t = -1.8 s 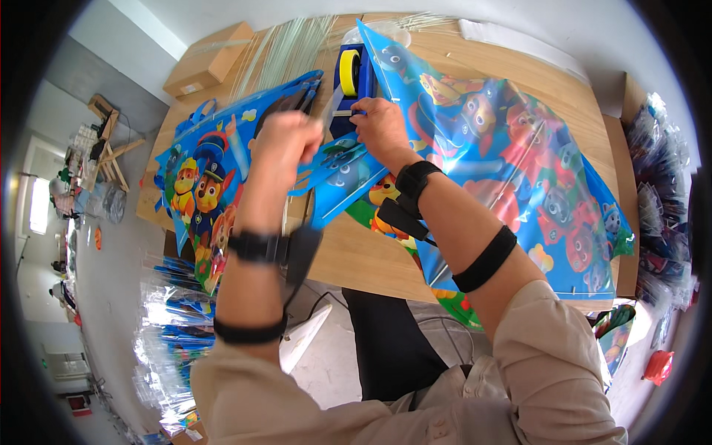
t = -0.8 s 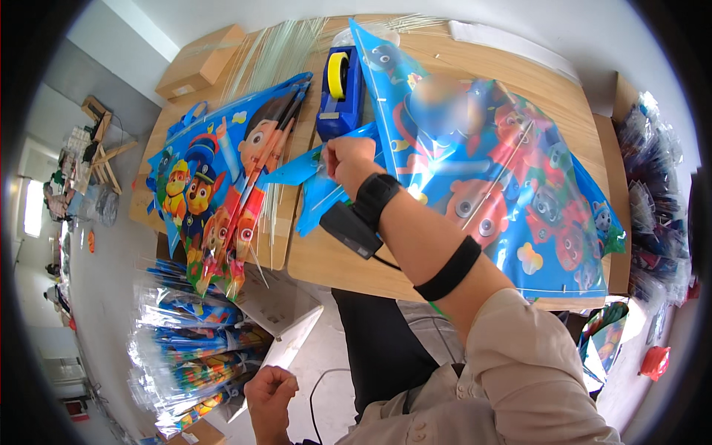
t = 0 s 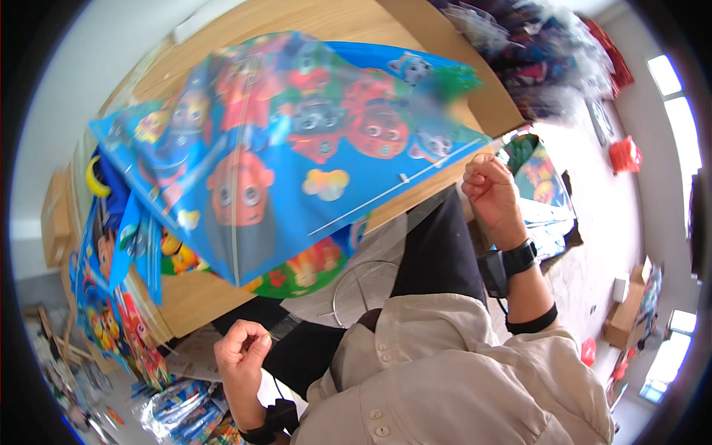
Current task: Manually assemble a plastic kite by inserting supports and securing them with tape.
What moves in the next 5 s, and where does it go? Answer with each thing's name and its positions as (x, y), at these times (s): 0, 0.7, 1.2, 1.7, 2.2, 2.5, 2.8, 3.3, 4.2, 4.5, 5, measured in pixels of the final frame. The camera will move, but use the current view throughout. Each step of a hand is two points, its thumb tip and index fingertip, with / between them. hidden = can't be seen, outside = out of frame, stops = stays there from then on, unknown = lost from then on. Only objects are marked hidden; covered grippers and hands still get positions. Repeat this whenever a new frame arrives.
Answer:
long strip of clear tape: (362, 256) (402, 188) stops
left hand: (267, 336)/(264, 339) (294, 260)/(291, 266) (293, 250)/(292, 255) (293, 247)/(292, 252) (301, 241)/(298, 246) (303, 237)/(299, 243) (303, 235)/(300, 238) (300, 236)/(297, 239) (302, 236)/(299, 240) (301, 235)/(296, 239) (295, 240)/(275, 242)
right hand: (478, 162)/(483, 163) (482, 140)/(485, 141) (481, 139)/(483, 142) (480, 138)/(483, 141) (481, 136)/(487, 139) stops

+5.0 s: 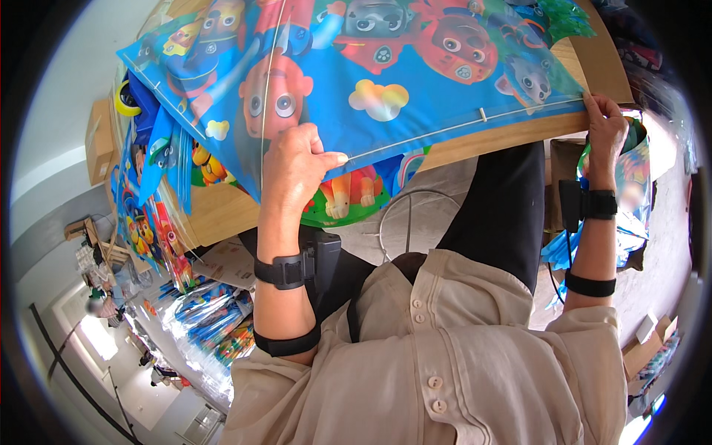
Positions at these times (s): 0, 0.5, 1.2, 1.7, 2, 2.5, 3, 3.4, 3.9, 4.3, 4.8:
short piece of clear tape: hidden hidden hidden hidden hidden hidden hidden hidden (139, 134) (157, 142) hidden
left hand: (335, 161)/(310, 161) (415, 192)/(387, 134) (531, 168)/(531, 99) (551, 153)/(578, 96) (550, 150)/(578, 96) (475, 112)/(469, 59) (136, 130)/(137, 131) (140, 123)/(138, 125) (143, 137)/(144, 138) (162, 133)/(163, 132) (139, 127)/(135, 127)
right hand: (587, 93)/(590, 97) (584, 94)/(588, 98) (576, 96)/(579, 102) (579, 96)/(583, 99) (578, 95)/(581, 101) (596, 99)/(611, 94) (461, 163)/(463, 160) (467, 153)/(468, 151) stops

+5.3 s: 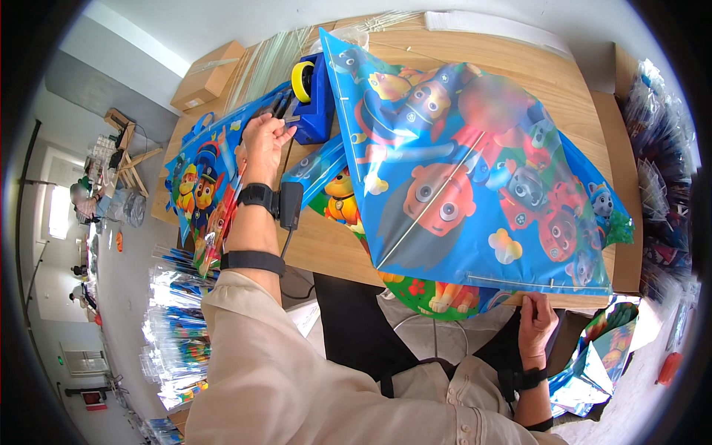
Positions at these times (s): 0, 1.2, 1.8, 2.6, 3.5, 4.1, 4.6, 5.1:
short piece of clear tape: hidden (522, 254) (549, 273) (566, 290) (559, 281) (557, 282) (557, 282) hidden
short piece of clear tape: (286, 118) (546, 268) (568, 283) (567, 282) (548, 280) stops
left hand: (281, 119)/(275, 112) (523, 265)/(523, 250) (549, 271)/(549, 271) (552, 268)/(548, 269) (529, 259)/(540, 280) (532, 258)/(539, 281) (537, 265)/(535, 281) (535, 285)/(543, 259)
right hand: (529, 299)/(530, 298) (529, 323)/(531, 324) (549, 317)/(552, 318) (555, 312)/(565, 295) (552, 309)/(561, 284) (546, 313)/(549, 297) (540, 313)/(542, 293) (540, 312)/(544, 293)

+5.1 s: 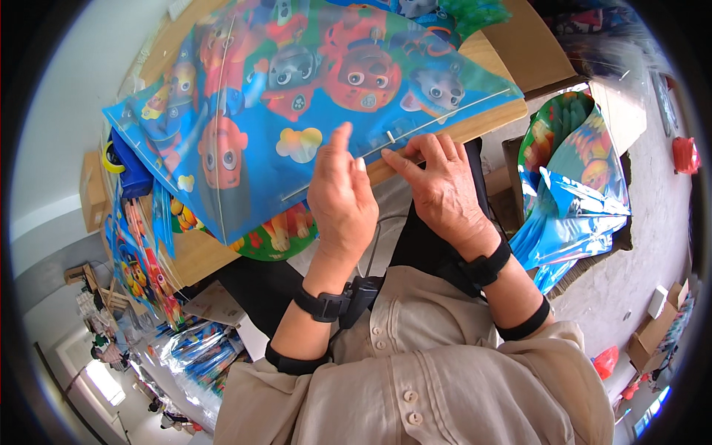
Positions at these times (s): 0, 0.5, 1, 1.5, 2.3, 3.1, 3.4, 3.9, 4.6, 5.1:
blue cartoon-print plastic kite: (228, 102) (228, 102) (228, 102) (229, 96) (220, 92) (278, 207) (282, 133) (284, 98) (240, 114) (240, 114)
blue cartoon-print plastic kite: hidden hidden (140, 251) (140, 251) (140, 251) (140, 251) (140, 251) (140, 251) (147, 245) (107, 255)
left hand: (360, 157)/(342, 123) (387, 187)/(364, 131) (230, 196)/(188, 188) (162, 178)/(157, 155) (84, 206)/(72, 206) (155, 219)/(147, 221) (176, 149)/(174, 155) (175, 135)/(176, 135) (152, 253)/(151, 257) (135, 285)/(136, 287)
right hand: (414, 177)/(395, 154) (412, 184)/(389, 155) (403, 193)/(393, 134) (377, 190)/(377, 127) (357, 167)/(346, 132) (451, 32)/(473, 32) outside outside (389, 31)/(380, 15) (285, 124)/(277, 114)

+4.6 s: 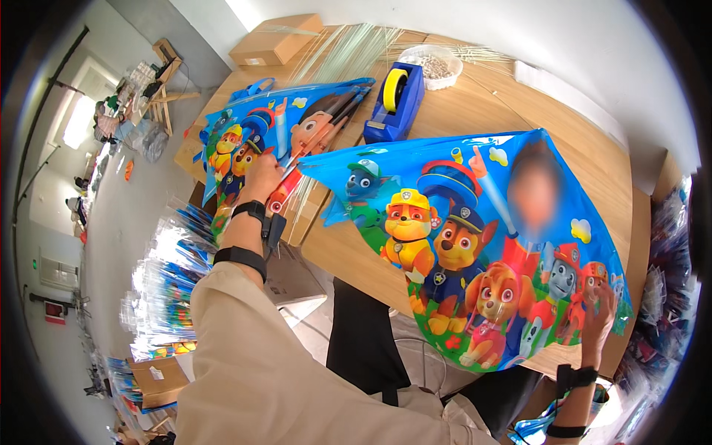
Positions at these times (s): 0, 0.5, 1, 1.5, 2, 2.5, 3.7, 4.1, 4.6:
blue cartoon-print plastic kite: (284, 156) (287, 134) (460, 351) (453, 377) (436, 387) (445, 410) (496, 371) (520, 287) (523, 252)
left hand: (282, 169)/(276, 168) (281, 202)/(279, 204) (471, 390)/(477, 379) (443, 317)/(470, 292) (433, 336)/(443, 327) (431, 355)/(448, 348) (302, 197)/(298, 187) (417, 160)/(415, 156) (420, 141)/(419, 138)
right hand: (594, 300)/(599, 288) (541, 302)/(545, 292) (494, 364)/(490, 325) (476, 353)/(477, 318) (445, 353)/(449, 335) (449, 383)/(462, 364) (623, 309)/(623, 314) (610, 258)/(617, 260) (567, 243)/(585, 219)

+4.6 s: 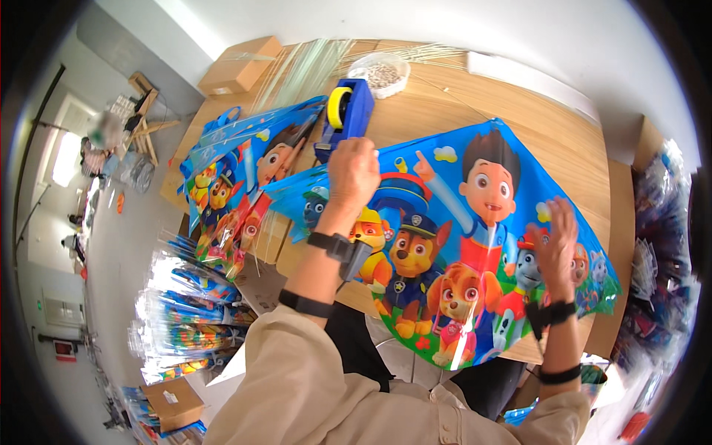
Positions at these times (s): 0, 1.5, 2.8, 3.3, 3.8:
blue cartoon-print plastic kite: (478, 247) (492, 321) stops
blue cartoon-print plastic kite: (247, 189) (444, 398) (545, 387) (568, 383) (554, 328)
left hand: (368, 153)/(366, 151) (442, 304)/(462, 278) (506, 362)/(544, 346) (510, 387)/(539, 382) (253, 236)/(245, 229)
right hand: (533, 231)/(549, 204) (482, 320)/(481, 266) (538, 379)/(541, 339) (597, 359)/(602, 328) unknown

